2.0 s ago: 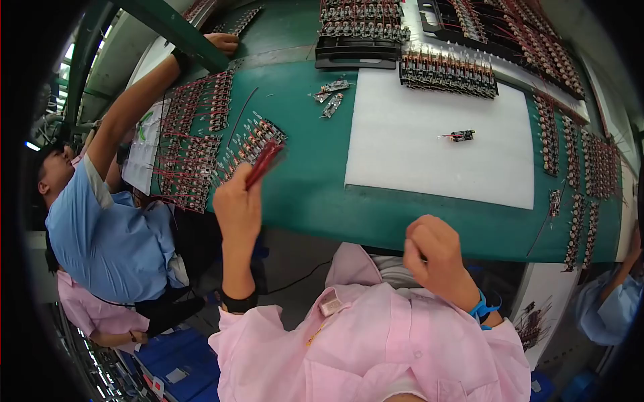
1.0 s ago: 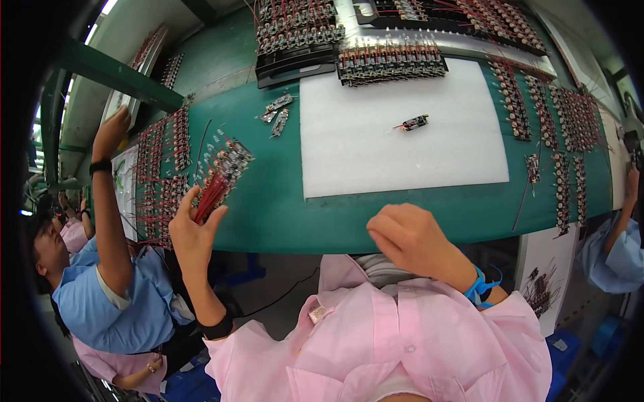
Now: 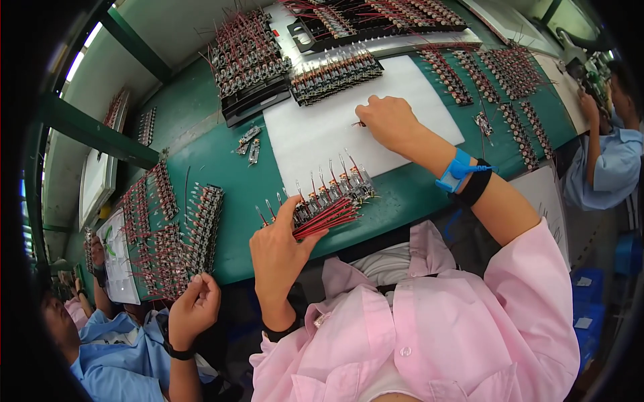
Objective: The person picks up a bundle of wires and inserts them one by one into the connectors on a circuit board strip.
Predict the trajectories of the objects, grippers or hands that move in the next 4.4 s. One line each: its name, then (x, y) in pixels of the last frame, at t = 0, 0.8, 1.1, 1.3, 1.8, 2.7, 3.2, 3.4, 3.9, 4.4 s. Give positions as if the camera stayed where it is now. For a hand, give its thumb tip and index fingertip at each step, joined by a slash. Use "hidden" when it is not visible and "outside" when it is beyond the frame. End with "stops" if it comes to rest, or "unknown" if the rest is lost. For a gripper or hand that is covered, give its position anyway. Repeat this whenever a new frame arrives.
bundle of red and black wires: (322, 219) (340, 146) (346, 140) (351, 147) (342, 111) (288, 140) (279, 137) (263, 144) (283, 207) (280, 188)
long circuit board strip: (317, 201) (331, 142) (332, 140) (344, 157) (345, 157) (332, 164) (328, 168) (328, 161) stops
small single circuit board: (366, 122) (393, 68) stops
left hand: (324, 232)/(298, 201) (335, 163)/(315, 137) (355, 156)/(320, 152) (364, 157)/(325, 165) (330, 117)/(324, 108) (289, 152)/(272, 157) (281, 148)/(269, 152) (273, 158)/(265, 165) (300, 210)/(300, 215) (295, 176)/(319, 187)
right hand: (375, 120)/(372, 118) (408, 56)/(409, 58) (407, 185)/(407, 177) (389, 218)/(395, 213) (390, 204)/(380, 200) (403, 173)/(391, 164) (408, 185)/(397, 180) (405, 189)/(401, 190) (395, 186)/(390, 182) (386, 185)/(385, 182)

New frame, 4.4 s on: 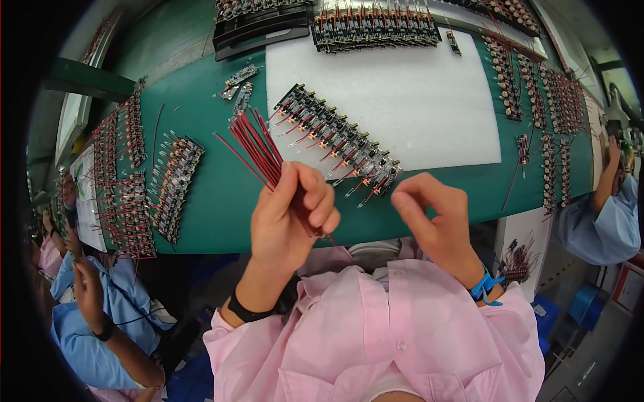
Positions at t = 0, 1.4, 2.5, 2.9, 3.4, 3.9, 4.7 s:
bundle of red and black wires: (270, 166) (303, 202) (368, 201) (360, 195) (396, 235) (405, 207) (411, 237)
single red and black wire: hidden hidden (438, 161) (436, 158) (453, 156) (482, 143) (460, 122)
left hand: (294, 151)/(324, 176) (330, 200)/(378, 205) (381, 212)/(381, 210) (381, 213)/(379, 213) (382, 214)/(378, 204) (377, 196)/(376, 173) (402, 207)/(376, 206)
right hand: (407, 191)/(407, 187) (364, 234)/(368, 224) (399, 207)/(398, 206) (397, 207)/(395, 208) (409, 203)/(411, 199) (444, 162)/(447, 159) (420, 151)/(423, 148)

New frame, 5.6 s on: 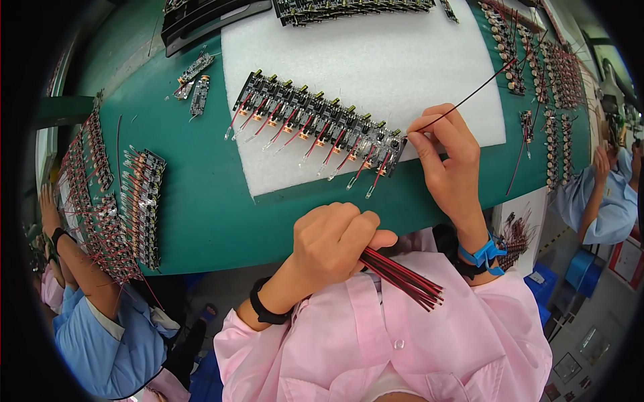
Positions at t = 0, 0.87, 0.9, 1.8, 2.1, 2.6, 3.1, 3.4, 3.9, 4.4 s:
bundle of red and black wires: (395, 273) (411, 245) (410, 245) (412, 244) (245, 292) (209, 156) (286, 127) (282, 107) (272, 154) (317, 155)
single red and black wire: (463, 100) hidden hidden (458, 128) (422, 198) (378, 219) stops
single red and black wire: hidden hidden hidden hidden hidden hidden hidden (318, 88) (411, 93) (418, 94)
left hand: (395, 237)/(361, 232) (399, 200)/(364, 208) (399, 200)/(364, 207) (399, 202)/(366, 209) (303, 238)/(316, 228) (219, 141)/(250, 178) (318, 102)/(384, 96) (337, 126)/(353, 138) (312, 155)/(330, 160) (358, 176)/(358, 179)

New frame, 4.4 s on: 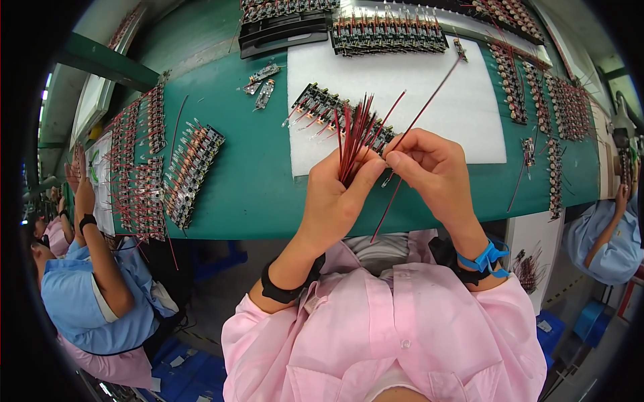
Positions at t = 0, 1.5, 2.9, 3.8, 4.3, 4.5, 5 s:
bundle of red and black wires: (352, 146) (282, 228) (281, 149) (346, 133) (346, 141) (317, 153) (267, 230)
single red and black wire: (425, 107) (453, 104) (376, 191) stops
single red and black wire: hidden hidden hidden (398, 86) (413, 100) (439, 91) (443, 92)
left hand: (380, 163)/(380, 169) (319, 196)/(308, 219) (277, 136)/(308, 144) (367, 154)/(363, 158) (366, 159)/(362, 166) (343, 163)/(339, 179) (303, 198)/(294, 220)
right hand: (393, 156)/(390, 156) (418, 140)/(421, 141) (411, 140)/(405, 134) (377, 142)/(378, 147) (373, 161)/(374, 163) (397, 147)/(397, 147) (409, 133)/(412, 133)

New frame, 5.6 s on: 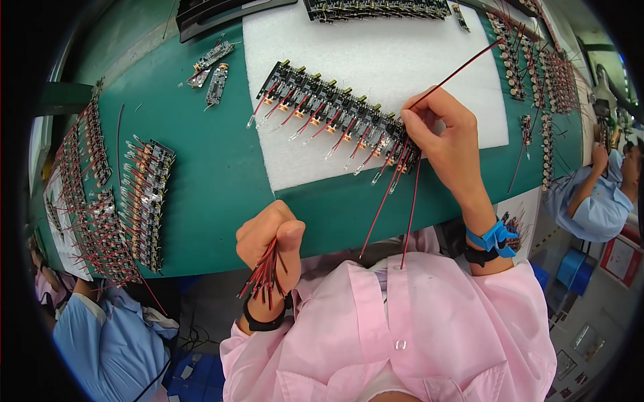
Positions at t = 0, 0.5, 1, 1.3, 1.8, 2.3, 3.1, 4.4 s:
single red and black wire: (453, 73) (463, 87) (463, 87) (455, 103) (454, 79) (458, 79) (460, 83) (456, 96)

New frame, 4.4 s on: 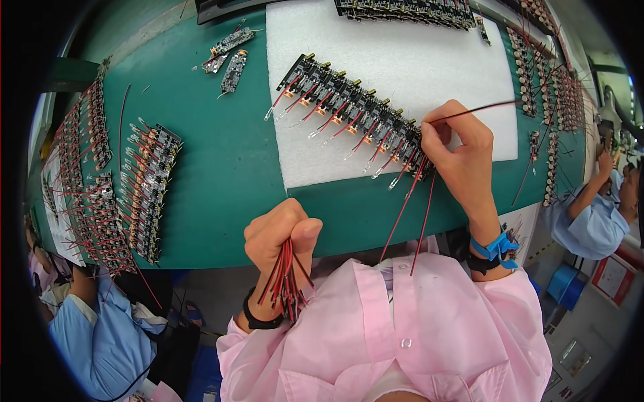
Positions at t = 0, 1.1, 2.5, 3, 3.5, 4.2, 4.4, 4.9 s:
bundle of red and black wires: (284, 276) (301, 153) (329, 144) (326, 147) (241, 145) (286, 101) (313, 119) (334, 135)
single red and black wire: (475, 109) (441, 80) (447, 79) (421, 177) (416, 235) stops
single red and black wire: hidden hidden hidden hidden hidden (457, 61) (447, 63) (441, 78)
left hand: (322, 221)/(300, 237) (331, 150)/(347, 124) (340, 149)/(354, 129) (340, 150)/(349, 125) (259, 144)/(310, 160) (331, 128)/(364, 130) (363, 145)/(373, 155) (376, 162)/(377, 161)
right hand: (430, 126)/(433, 127) (422, 105)/(427, 108) (420, 109)/(424, 108) (425, 121)/(423, 112) (459, 156)/(451, 146) (408, 135)/(406, 143) (406, 133)/(397, 136) (393, 146)/(389, 146)

